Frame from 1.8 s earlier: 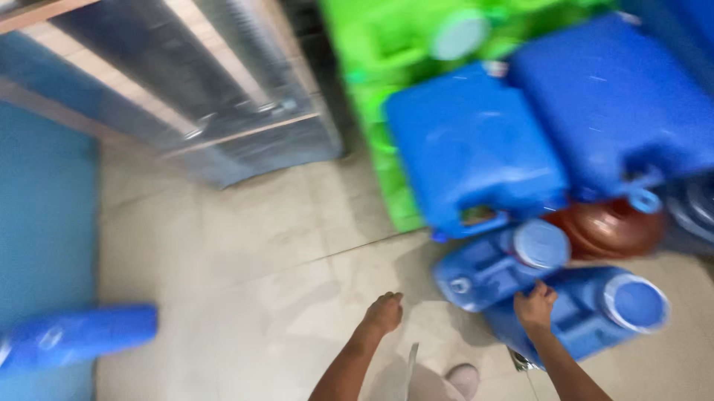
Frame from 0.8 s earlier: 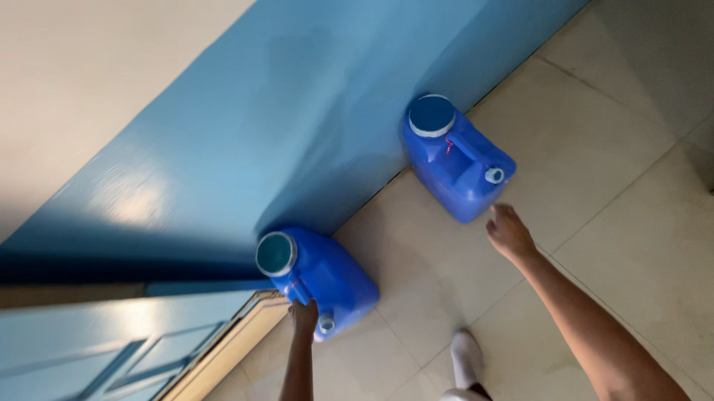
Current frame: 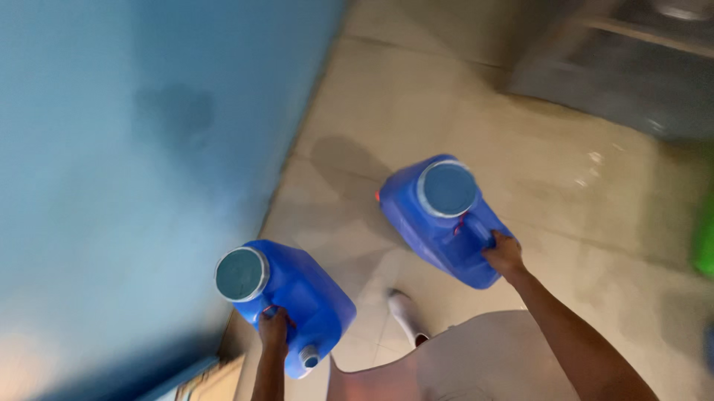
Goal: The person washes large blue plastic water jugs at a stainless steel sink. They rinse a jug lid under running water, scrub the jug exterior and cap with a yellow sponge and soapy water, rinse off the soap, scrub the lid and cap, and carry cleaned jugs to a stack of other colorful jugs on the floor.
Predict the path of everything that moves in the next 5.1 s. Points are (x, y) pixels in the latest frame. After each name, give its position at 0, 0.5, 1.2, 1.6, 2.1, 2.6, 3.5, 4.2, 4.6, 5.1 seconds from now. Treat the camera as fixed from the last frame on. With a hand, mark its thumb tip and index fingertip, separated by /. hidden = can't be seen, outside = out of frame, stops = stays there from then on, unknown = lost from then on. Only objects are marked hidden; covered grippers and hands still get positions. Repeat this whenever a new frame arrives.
blue water jug with teal cap: (292, 303) (585, 319) outside hidden hidden hidden hidden hidden hidden hidden
blue water jug with blue cap: (446, 223) outside outside hidden hidden hidden hidden hidden hidden hidden
large white plastic cap seal: (242, 274) (602, 248) hidden hidden hidden hidden hidden hidden hidden hidden
small white plastic spout seal: (310, 358) (525, 373) hidden hidden hidden hidden hidden hidden hidden hidden
left hand: (287, 302)/(285, 304) (520, 287)/(503, 278) outside unknown
right hand: (481, 249)/(487, 228) outside outside unknown

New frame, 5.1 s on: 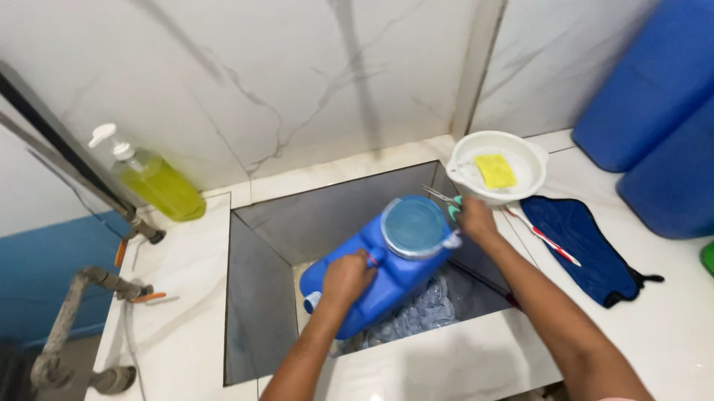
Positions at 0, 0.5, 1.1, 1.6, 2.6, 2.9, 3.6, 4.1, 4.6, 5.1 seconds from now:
blue water jug with teal cap: (377, 271) (339, 266) (345, 254) (349, 259) (345, 263) (344, 264) (339, 264) (343, 266) (360, 266) (369, 262)
green-handled scissors: (448, 202) (424, 184) (405, 268) (418, 246) (433, 233) (413, 231) (418, 242) (464, 239) (515, 248) (515, 248)
yellow sponge: (495, 170) (495, 170) (495, 170) (495, 170) (495, 170) (495, 170) (495, 170) (495, 170) (490, 168) (375, 199)
small white plastic spout seal: (312, 302) (319, 311) (377, 246) (383, 264) (375, 253) (386, 240) (396, 243) hidden hidden hidden
left hand: (375, 270)/(363, 262) (313, 251)/(314, 260) (336, 209)/(338, 212) (342, 217)/(342, 218) (333, 219)/(333, 220) (337, 218)/(338, 220) (341, 215)/(341, 219) (332, 227)/(337, 230) (343, 264)/(341, 265) (378, 246)/(370, 243)
right hand: (454, 205)/(461, 201) (435, 187)/(440, 183) (411, 257)/(410, 290) (401, 243)/(400, 260) (425, 235)/(431, 222) (408, 237)/(412, 230) (406, 244)/(411, 238) (457, 244)/(473, 238) (471, 178)/(480, 159) (377, 206)/(372, 188)

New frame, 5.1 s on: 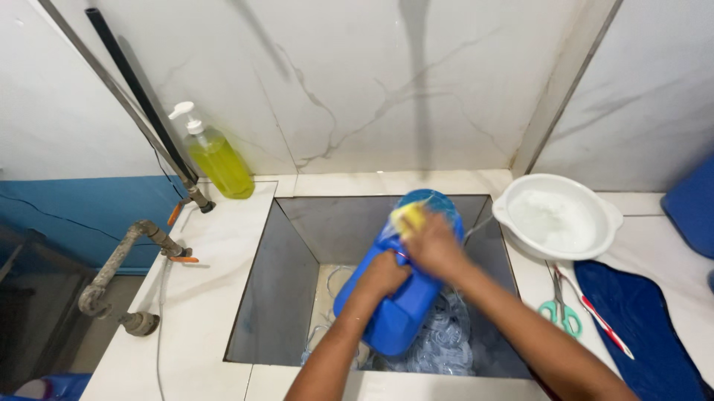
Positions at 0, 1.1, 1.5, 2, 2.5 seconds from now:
blue water jug with teal cap: (396, 278) (378, 277) (362, 280) (350, 294) (358, 291)
yellow sponge: (408, 218) (355, 273) (318, 318) (350, 243) (374, 217)
left hand: (408, 265)/(401, 260) (358, 255)/(344, 260) (315, 256)/(306, 264) (299, 269)/(289, 276) (309, 267)/(303, 276)
right hand: (416, 224)/(415, 205) (362, 294)/(358, 281) (339, 329)/(328, 312) (359, 269)/(356, 259) (374, 242)/(379, 230)

